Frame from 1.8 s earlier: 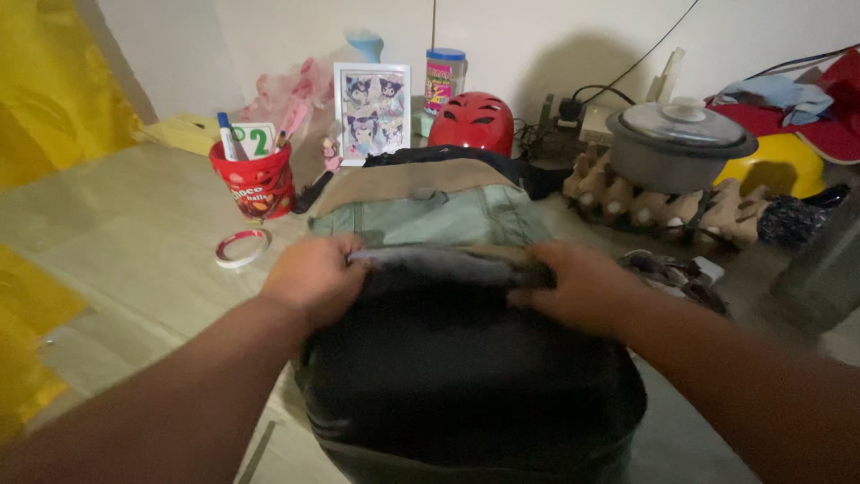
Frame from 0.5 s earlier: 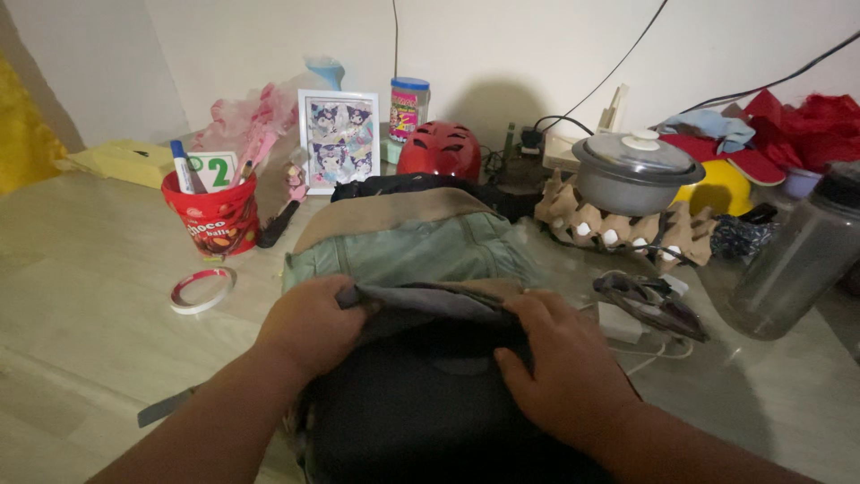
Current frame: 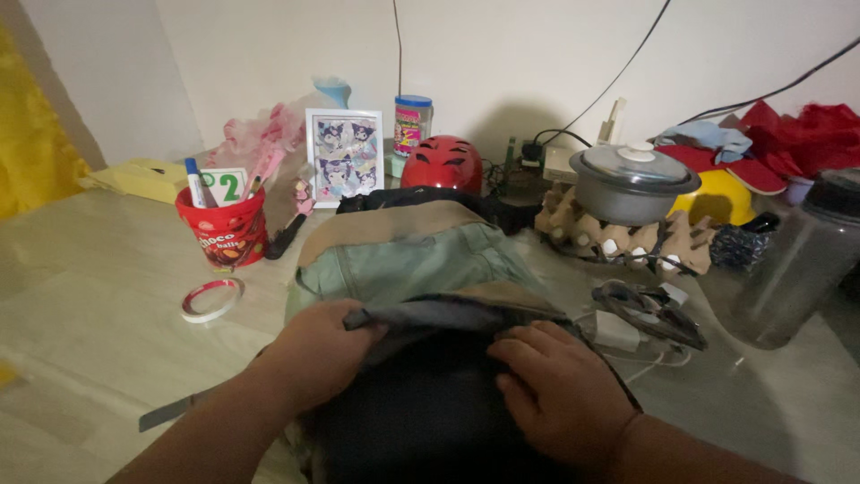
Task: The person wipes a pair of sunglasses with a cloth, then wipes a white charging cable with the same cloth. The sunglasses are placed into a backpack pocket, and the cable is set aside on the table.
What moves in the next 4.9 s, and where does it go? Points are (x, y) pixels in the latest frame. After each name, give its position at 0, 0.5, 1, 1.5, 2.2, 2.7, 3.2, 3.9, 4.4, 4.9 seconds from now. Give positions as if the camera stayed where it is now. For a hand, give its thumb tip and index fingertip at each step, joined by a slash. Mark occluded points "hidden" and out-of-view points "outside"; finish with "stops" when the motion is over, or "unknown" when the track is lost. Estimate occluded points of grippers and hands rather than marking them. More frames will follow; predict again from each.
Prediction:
green and tan backpack: (417, 316) (386, 320) (387, 325) (380, 324) (383, 328) (376, 332) (378, 329) (394, 334) (397, 353) (371, 337)
black hard case: (443, 417) (492, 411) (508, 401) (504, 383) (512, 391) (490, 409) (490, 406) (552, 419) (825, 429) (825, 429)
left hand: (384, 324)/(376, 328) (414, 341)/(408, 367) (403, 344)/(410, 362) (416, 335)/(429, 361) (437, 321)/(470, 340) (445, 321)/(477, 345) (444, 320)/(475, 346) (431, 326)/(433, 351) (400, 333)/(381, 347) (354, 318)/(320, 329)
right hand: (505, 381)/(494, 352) (534, 348)/(518, 320) (487, 424)/(471, 373) (497, 399)/(481, 348) (486, 412)/(470, 355) (487, 413)/(480, 355) (492, 414)/(488, 353) (534, 437)/(508, 380) (689, 483)/(660, 430) (717, 458)/(683, 399)

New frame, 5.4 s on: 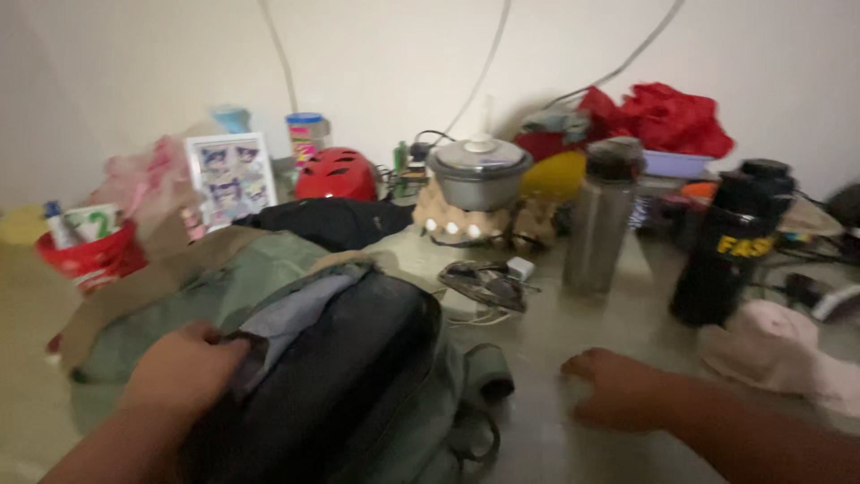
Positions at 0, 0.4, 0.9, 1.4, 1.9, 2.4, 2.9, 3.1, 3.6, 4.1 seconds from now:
green and tan backpack: (262, 343) (255, 334) (262, 333) (249, 349) (239, 353) (240, 350) (248, 348) (260, 327) stops
pale pink eyelet cloth: (777, 352) (782, 347) (751, 350) (617, 367) (621, 359) (604, 380) (603, 380) (609, 381) (603, 369) (605, 362)
left hand: (246, 341)/(222, 344) (360, 338)/(332, 289) (377, 369)/(354, 326) (373, 368)/(350, 320) (371, 368)/(348, 325) (363, 366)/(349, 326) (420, 312)/(411, 299) (443, 300)/(437, 277) (448, 304)/(449, 245) (457, 311)/(444, 289)
right hand: (577, 416)/(564, 374) (696, 379)/(712, 354) (690, 397)/(702, 394) (581, 416)/(574, 355) (582, 426)/(577, 356) (575, 409)/(563, 343) (585, 436)/(571, 355) (587, 438)/(574, 357) (581, 430)/(577, 356) (585, 423)/(582, 354)

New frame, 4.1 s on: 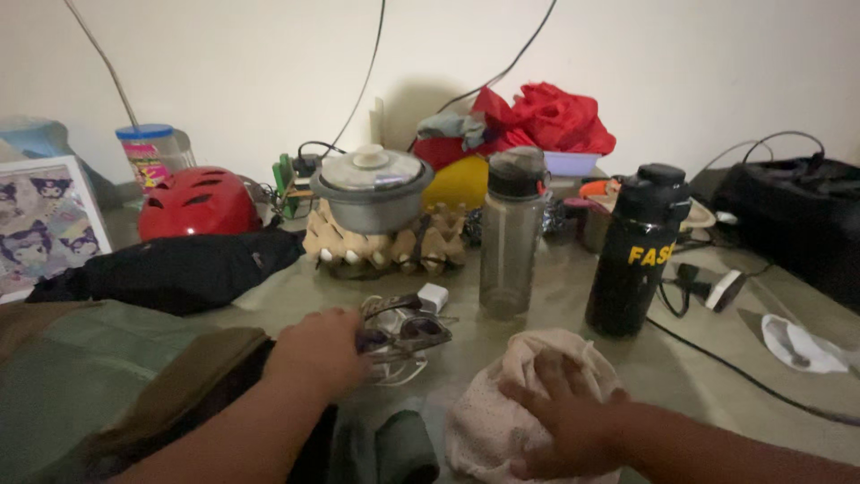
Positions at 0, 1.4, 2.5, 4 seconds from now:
pale pink eyelet cloth: (531, 403) (394, 314) (494, 272) (503, 243)
dark-lensed sunglasses: (400, 333) (387, 370) (444, 365) (450, 331)
left hand: (366, 362)/(350, 336) (404, 334)/(406, 307) (436, 275)/(439, 218) (493, 322)/(488, 301)
right hand: (517, 471)/(506, 384) (416, 310)/(397, 283) (483, 249)/(457, 242) (511, 204)/(466, 212)

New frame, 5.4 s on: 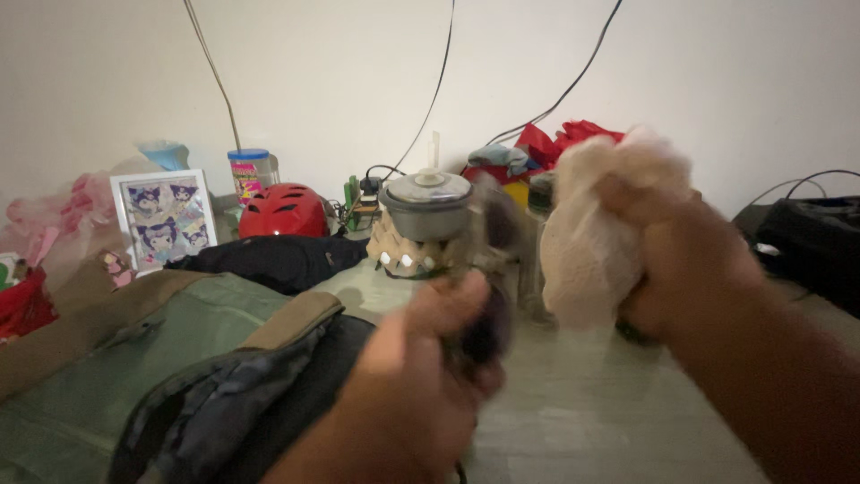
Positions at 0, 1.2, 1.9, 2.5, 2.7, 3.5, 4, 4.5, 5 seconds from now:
pale pink eyelet cloth: (602, 229) (516, 287) (544, 266) (544, 270) (535, 276) (527, 289) (524, 286) (519, 280) (532, 266)
dark-lensed sunglasses: (489, 276) (471, 269) (492, 265) (507, 236) (499, 235) (447, 236) (448, 233) (440, 240) (453, 226)
left hand: (468, 279)/(481, 289) (494, 260)/(498, 246) (531, 295)/(494, 250) (520, 310)/(528, 240) (518, 295)/(514, 251) (497, 283)/(481, 257) (483, 260)/(453, 249) (487, 283)/(484, 258) (508, 278)/(500, 265)
right hand: (608, 170)/(607, 192) (526, 252)/(483, 266) (539, 245)/(526, 226) (531, 239)/(495, 239) (526, 255)/(487, 247) (532, 275)/(490, 261) (526, 270)/(478, 257) (520, 271)/(485, 240) (532, 237)/(503, 228)

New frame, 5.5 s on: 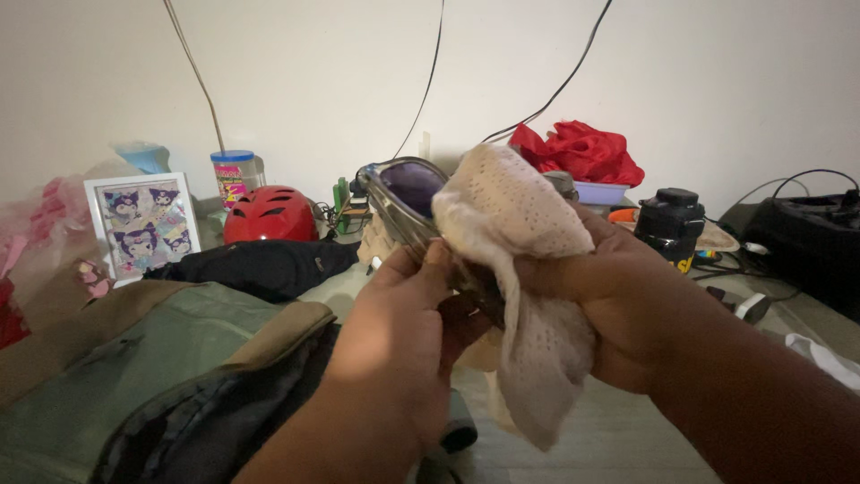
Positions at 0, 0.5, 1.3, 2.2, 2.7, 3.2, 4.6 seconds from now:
pale pink eyelet cloth: (521, 276) (524, 280) (504, 282) (504, 291) (502, 303) (482, 306) (501, 280)
dark-lensed sunglasses: (427, 229) (437, 232) (410, 232) (404, 229) (417, 211) (396, 219) (400, 215)
left hand: (439, 236)/(458, 237) (460, 252)/(484, 267) (449, 273)/(471, 276) (445, 269)/(468, 276) (459, 267)/(477, 261) (437, 265)/(463, 263) (446, 266)/(467, 263)
right hand: (516, 259)/(489, 219) (522, 256)/(493, 237) (502, 277)/(485, 240) (491, 274)/(465, 241) (504, 305)/(466, 270) (483, 311)/(469, 259) (497, 285)/(472, 235)

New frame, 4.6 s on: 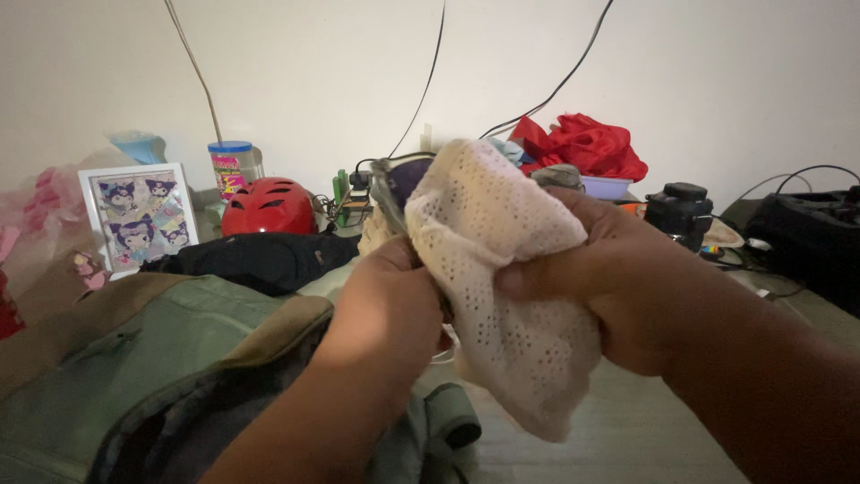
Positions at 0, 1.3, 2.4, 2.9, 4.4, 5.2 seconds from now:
pale pink eyelet cloth: (508, 276) (524, 258) (464, 290) (484, 311) (765, 273) (785, 328)
dark-lensed sunglasses: (403, 208) (397, 231) (409, 293) (418, 324) (597, 352) outside
left hand: (450, 261)/(472, 258) (412, 241)/(438, 218) (437, 297)/(442, 287) (430, 349)/(439, 349) (589, 317)/(594, 340) outside
right hand: (505, 281)/(478, 230) (531, 243)/(514, 220) (440, 264)/(433, 231) (474, 252)/(463, 265) (814, 195)/(724, 180) (842, 267)/(733, 244)

